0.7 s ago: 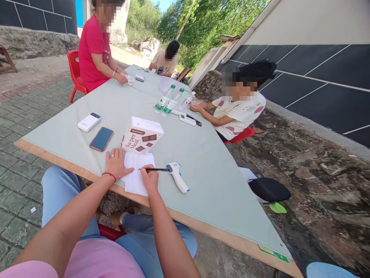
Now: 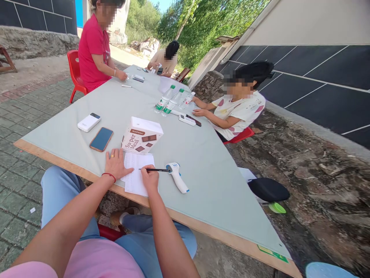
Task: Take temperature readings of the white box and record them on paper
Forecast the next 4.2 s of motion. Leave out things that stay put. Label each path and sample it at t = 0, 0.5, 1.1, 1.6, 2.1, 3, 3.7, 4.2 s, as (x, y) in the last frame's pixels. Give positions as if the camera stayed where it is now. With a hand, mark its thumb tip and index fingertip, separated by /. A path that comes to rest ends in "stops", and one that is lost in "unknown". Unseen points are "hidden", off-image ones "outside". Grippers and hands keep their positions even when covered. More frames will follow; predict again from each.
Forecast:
white Super Meal box: (142, 136) (142, 136) (142, 136) (141, 136) (141, 140) (140, 148) stops
white and blue infrared thermometer: (177, 177) (177, 177) (177, 177) (177, 177) (180, 170) (139, 175) (140, 174) (156, 160)
left hand: (132, 168)/(123, 149) (132, 168)/(123, 149) (132, 168)/(123, 149) (129, 152)/(117, 135) unknown
right hand: (143, 168)/(143, 170) (144, 168)/(143, 170) (146, 168)/(146, 170) (158, 172)/(155, 164) (175, 174)/(175, 179) (133, 176)/(134, 179) (132, 176)/(134, 180) (144, 166)/(143, 169)

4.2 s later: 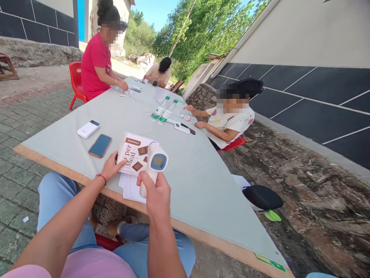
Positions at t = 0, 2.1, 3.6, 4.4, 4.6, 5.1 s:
white Super Meal box: (137, 154) (137, 143) stops
white and blue infrared thermometer: (153, 166) (175, 186) stops
left hand: (126, 160)/(122, 152) (128, 174)/(118, 155) stops

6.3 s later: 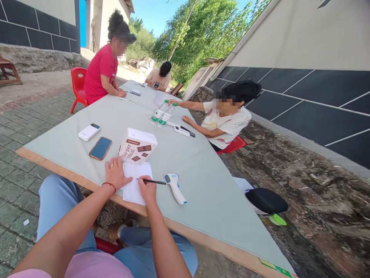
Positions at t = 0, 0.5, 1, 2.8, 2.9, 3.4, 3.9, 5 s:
white Super Meal box: (138, 146) (138, 146) (138, 146) (138, 146) (138, 146) (135, 153) stops
white and blue infrared thermometer: (175, 188) (175, 188) (175, 188) (172, 182) (172, 184) (164, 169) (145, 168) (145, 163)
left hand: (130, 177)/(119, 156) (130, 177)/(119, 156) (130, 177)/(119, 156) (129, 157)/(123, 144) (129, 155)/(124, 144) (123, 159)/(119, 152) (124, 158)/(121, 152) (124, 157)/(122, 154)
right hand: (140, 179)/(139, 179) (140, 179)/(139, 180) (140, 179)/(139, 180) (168, 185)/(174, 181) (170, 187)/(177, 186) (159, 171)/(157, 171) (138, 166)/(138, 165) (137, 162)/(138, 167)

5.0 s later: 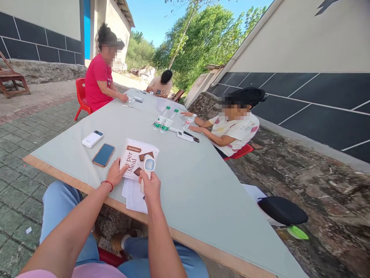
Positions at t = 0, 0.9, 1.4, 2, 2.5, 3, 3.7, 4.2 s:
white and blue infrared thermometer: (148, 170) (172, 168) (183, 192) (188, 199) stops
black pen: (151, 190) (151, 190) (151, 190) (160, 183) (158, 187) (155, 188) stops
left hand: (128, 164)/(125, 161) (129, 166)/(124, 159) (128, 165)/(123, 156) (127, 166)/(124, 156) (132, 184)/(118, 159) stops
right hand: (140, 169)/(141, 174) (164, 174)/(170, 169) (180, 195)/(183, 191) (161, 189)/(160, 189) (144, 183)/(145, 185) stops

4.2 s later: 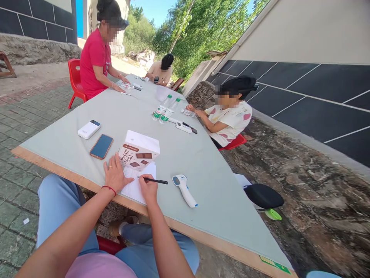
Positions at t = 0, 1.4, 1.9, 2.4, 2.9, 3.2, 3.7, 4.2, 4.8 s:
white and blue infrared thermometer: (184, 190) (184, 190) (184, 190) (184, 190) (184, 190) (184, 190) (184, 190) (184, 190) (186, 173)
black pen: (153, 180) (155, 181) (155, 181) (155, 181) (162, 183) (164, 182) (170, 185) (152, 181) (163, 177)
left hand: (131, 177)/(117, 152) (131, 177)/(117, 153) (130, 176)/(117, 153) (131, 177)/(117, 153) (129, 175)/(115, 153) (128, 186)/(125, 172) (131, 190)/(130, 176) (131, 163)/(126, 146) (126, 160)/(121, 154)
right hand: (142, 177)/(141, 178) (143, 177)/(142, 178) (143, 178)/(142, 179) (143, 178)/(142, 179) (148, 176)/(147, 178) (147, 175)/(146, 177) (152, 176)/(150, 174) (159, 182)/(159, 174) (174, 179)/(173, 178)

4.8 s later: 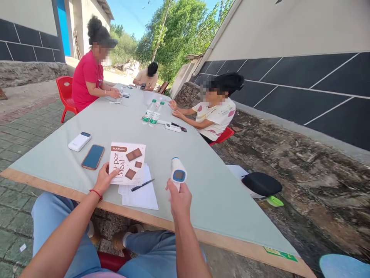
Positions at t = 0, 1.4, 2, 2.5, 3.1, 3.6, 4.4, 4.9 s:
white Super Meal box: (127, 164) (129, 165) (129, 165) (129, 164) (129, 143) stops
white and blue infrared thermometer: (177, 175) (140, 173) (157, 166) (189, 175) (179, 188) (184, 195) stops
black pen: (143, 185) (143, 185) (143, 185) (143, 185) (143, 185) (143, 185) (181, 181) (158, 182)
left hand: (119, 169)/(114, 164) (121, 172)/(119, 165) (120, 171)/(117, 163) (120, 169)/(116, 162) (121, 151)/(117, 145) (119, 149)/(113, 142) (131, 194)/(129, 173) (131, 197)/(130, 180)
right hand: (167, 182)/(167, 181) (133, 174)/(132, 179) (145, 174)/(144, 181) (167, 186)/(158, 175) (177, 193)/(180, 190) (154, 181)/(147, 175) (148, 177)/(146, 177) (138, 182)/(137, 183)

